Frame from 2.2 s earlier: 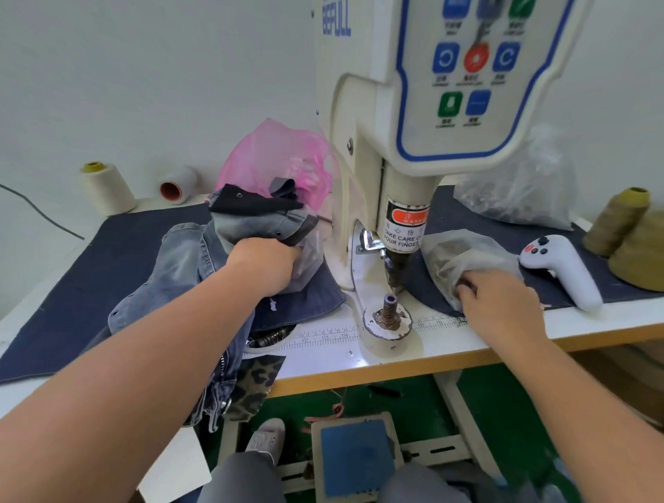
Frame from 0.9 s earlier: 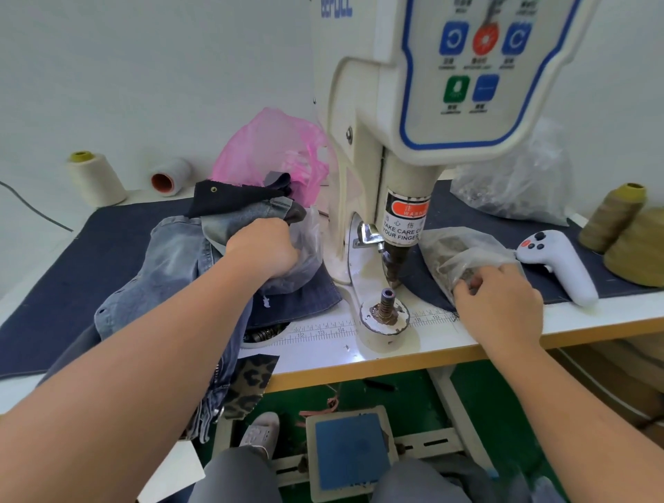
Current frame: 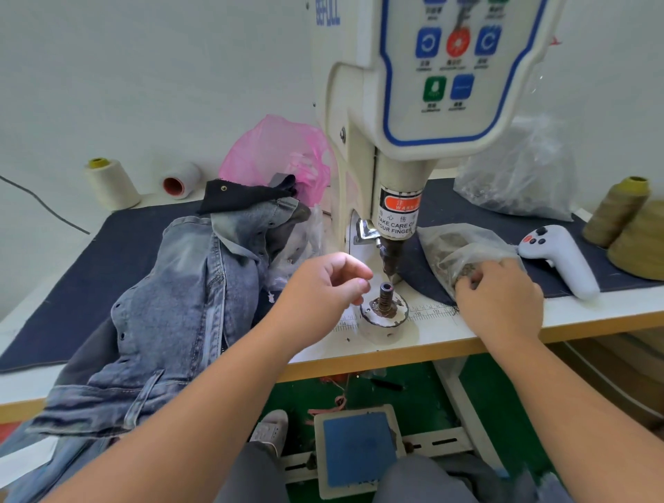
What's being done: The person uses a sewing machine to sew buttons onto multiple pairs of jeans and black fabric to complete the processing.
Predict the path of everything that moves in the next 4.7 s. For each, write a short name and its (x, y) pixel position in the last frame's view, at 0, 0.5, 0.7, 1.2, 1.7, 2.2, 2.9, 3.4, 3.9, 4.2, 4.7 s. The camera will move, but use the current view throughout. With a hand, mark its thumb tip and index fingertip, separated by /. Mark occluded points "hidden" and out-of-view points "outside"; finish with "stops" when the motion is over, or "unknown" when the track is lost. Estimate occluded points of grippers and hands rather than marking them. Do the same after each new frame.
left hand: (362, 283)/(370, 281) (384, 286)/(393, 283) (384, 286)/(395, 281) (383, 284)/(394, 280) (335, 269)/(341, 273) (292, 255)/(298, 255) (284, 258)/(291, 259) stops
right hand: (473, 275)/(476, 285) (473, 274)/(476, 285) (473, 275)/(476, 285) (474, 275)/(476, 286) (477, 279)/(463, 274) (461, 272)/(466, 274) (467, 275)/(462, 268) (463, 274)/(472, 275) (472, 272)/(474, 288) (470, 264)/(475, 280) (476, 266)/(472, 277)

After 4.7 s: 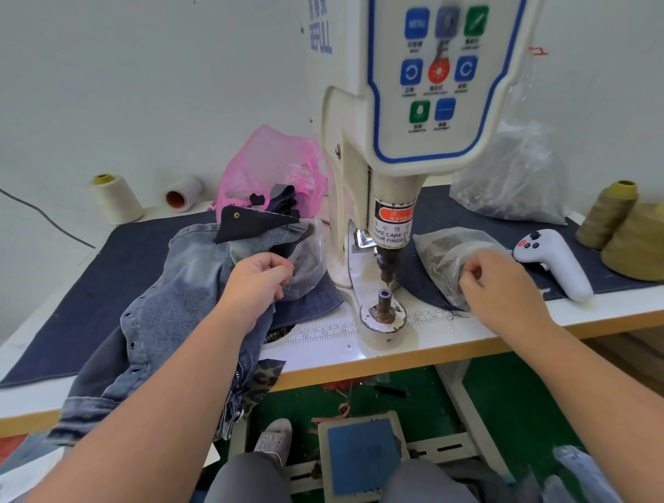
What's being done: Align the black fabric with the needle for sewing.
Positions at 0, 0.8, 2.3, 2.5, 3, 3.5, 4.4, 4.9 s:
grey denim jeans with black fabric: (182, 306) (182, 306) (182, 306) (182, 306) (182, 306) (182, 306) (186, 346) (175, 352)
small brass eyelet: hidden (465, 267) (385, 288) (386, 284) (382, 282) hidden hidden hidden
left hand: (285, 271)/(292, 270) (290, 272)/(297, 273) (363, 290)/(369, 295) (361, 287)/(368, 293) (354, 288)/(359, 293) (315, 250)/(328, 252) (241, 229)/(238, 227) (199, 218)/(198, 217)
right hand: (472, 271)/(469, 282) (470, 269)/(466, 270) (383, 295)/(389, 285) (385, 287)/(389, 274) (381, 285)/(398, 271) (396, 297)/(405, 281) (341, 324)/(331, 324) (300, 331)/(282, 291)

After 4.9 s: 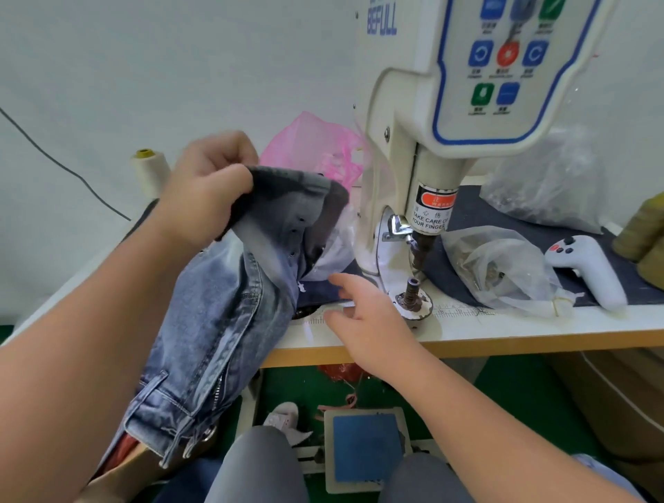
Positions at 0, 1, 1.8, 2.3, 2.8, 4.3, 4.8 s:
grey denim jeans with black fabric: (228, 306) (282, 335) (287, 340) (298, 339) (300, 337) (306, 340) (306, 341)
left hand: (250, 189)/(250, 187) (395, 286)/(407, 278) (390, 301)/(405, 282) (396, 295)/(407, 281) (389, 282)/(380, 286) (378, 273)/(371, 278) (375, 272)/(367, 276)
right hand: (329, 310)/(314, 270) (411, 305)/(405, 326) (424, 292)/(402, 313) (417, 311)/(428, 330) (437, 289)/(427, 298) (439, 285)/(415, 288) (442, 290)/(424, 294)

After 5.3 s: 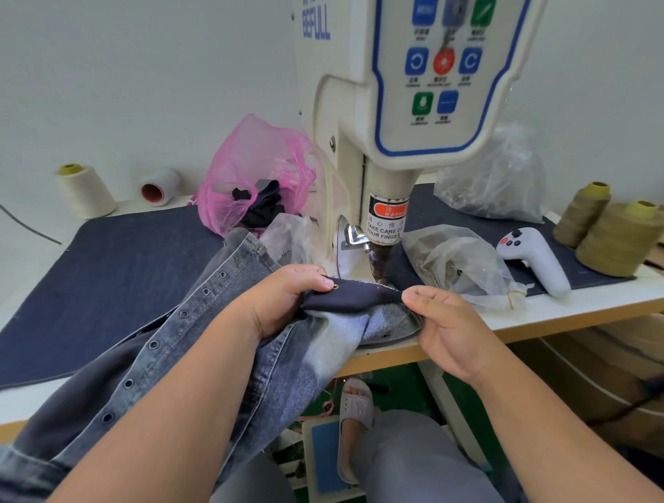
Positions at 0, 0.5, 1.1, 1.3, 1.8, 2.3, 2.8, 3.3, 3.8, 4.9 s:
grey denim jeans with black fabric: (270, 363) (270, 362) (269, 363) (269, 362) (269, 365) (269, 366) (269, 366) (270, 367) (269, 367) (237, 374)
small brass eyelet: hidden hidden hidden hidden hidden hidden hidden hidden (376, 289) (320, 252)
left hand: (329, 289)/(317, 287) (331, 289)/(317, 287) (331, 289)/(321, 287) (331, 289)/(318, 288) (331, 289)/(316, 288) (330, 290)/(318, 289) (330, 291)/(317, 288) (331, 290)/(319, 288) (330, 289)/(320, 288) (275, 251)/(274, 257)
right hand: (403, 298)/(384, 301) (403, 297)/(383, 298) (402, 295)/(382, 299) (403, 295)/(383, 298) (402, 294)/(384, 298) (402, 295)/(384, 298) (404, 295)/(389, 300) (404, 296)/(391, 301) (405, 295)/(389, 300) (297, 365)/(323, 353)

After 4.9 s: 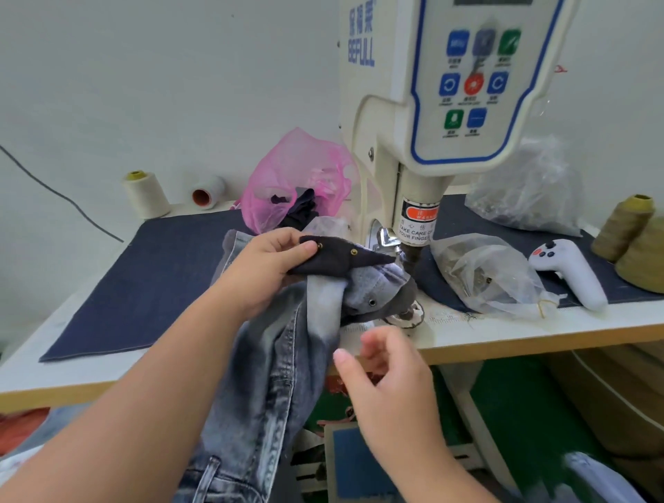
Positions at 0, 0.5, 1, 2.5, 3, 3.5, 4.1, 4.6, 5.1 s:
grey denim jeans with black fabric: (275, 358) (263, 357) (233, 355) (258, 330) (262, 325) (232, 300) (204, 228) (193, 240) (181, 273)
left hand: (313, 250)/(312, 255) (272, 227)/(282, 232) (239, 302)/(185, 287) (213, 208)/(227, 201) (241, 291)/(263, 280) (225, 238)/(203, 222) (207, 258)/(187, 221) (119, 222)/(152, 225) (139, 242)/(146, 210)
right hand: (331, 351)/(354, 343) (291, 332)/(304, 349) (265, 300)/(273, 312) (288, 355)/(263, 330) (282, 327)/(257, 298) (207, 350)/(246, 257) (208, 218)/(237, 186) (241, 262)/(227, 209) (223, 274)/(262, 209)

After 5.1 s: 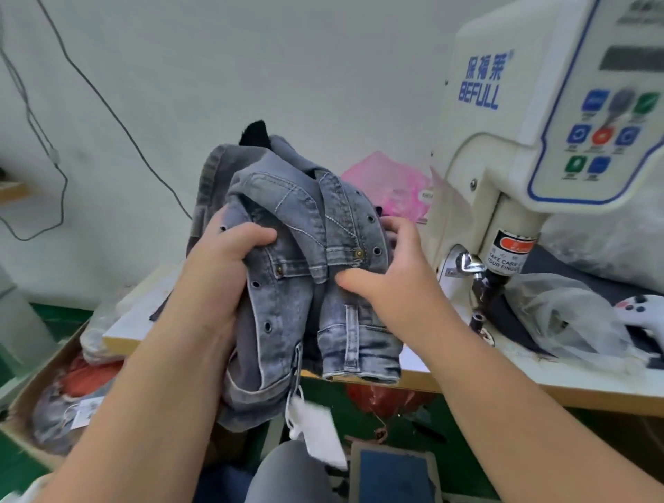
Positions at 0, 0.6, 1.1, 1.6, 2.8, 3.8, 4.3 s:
grey denim jeans with black fabric: (296, 264) (293, 257) (314, 296) (316, 321) (288, 317) (309, 320) (364, 327)
left hand: (272, 234)/(280, 208) (258, 244)/(240, 197) (292, 274)/(265, 277) (314, 281)/(295, 260) (250, 259)/(275, 252) (305, 272)/(324, 248) (351, 254)/(349, 227)
right hand: (329, 271)/(365, 221) (308, 291)/(323, 220) (356, 250)/(346, 231) (329, 251)/(317, 218) (301, 300)/(296, 249) (320, 286)/(297, 260) (376, 362)/(369, 273)

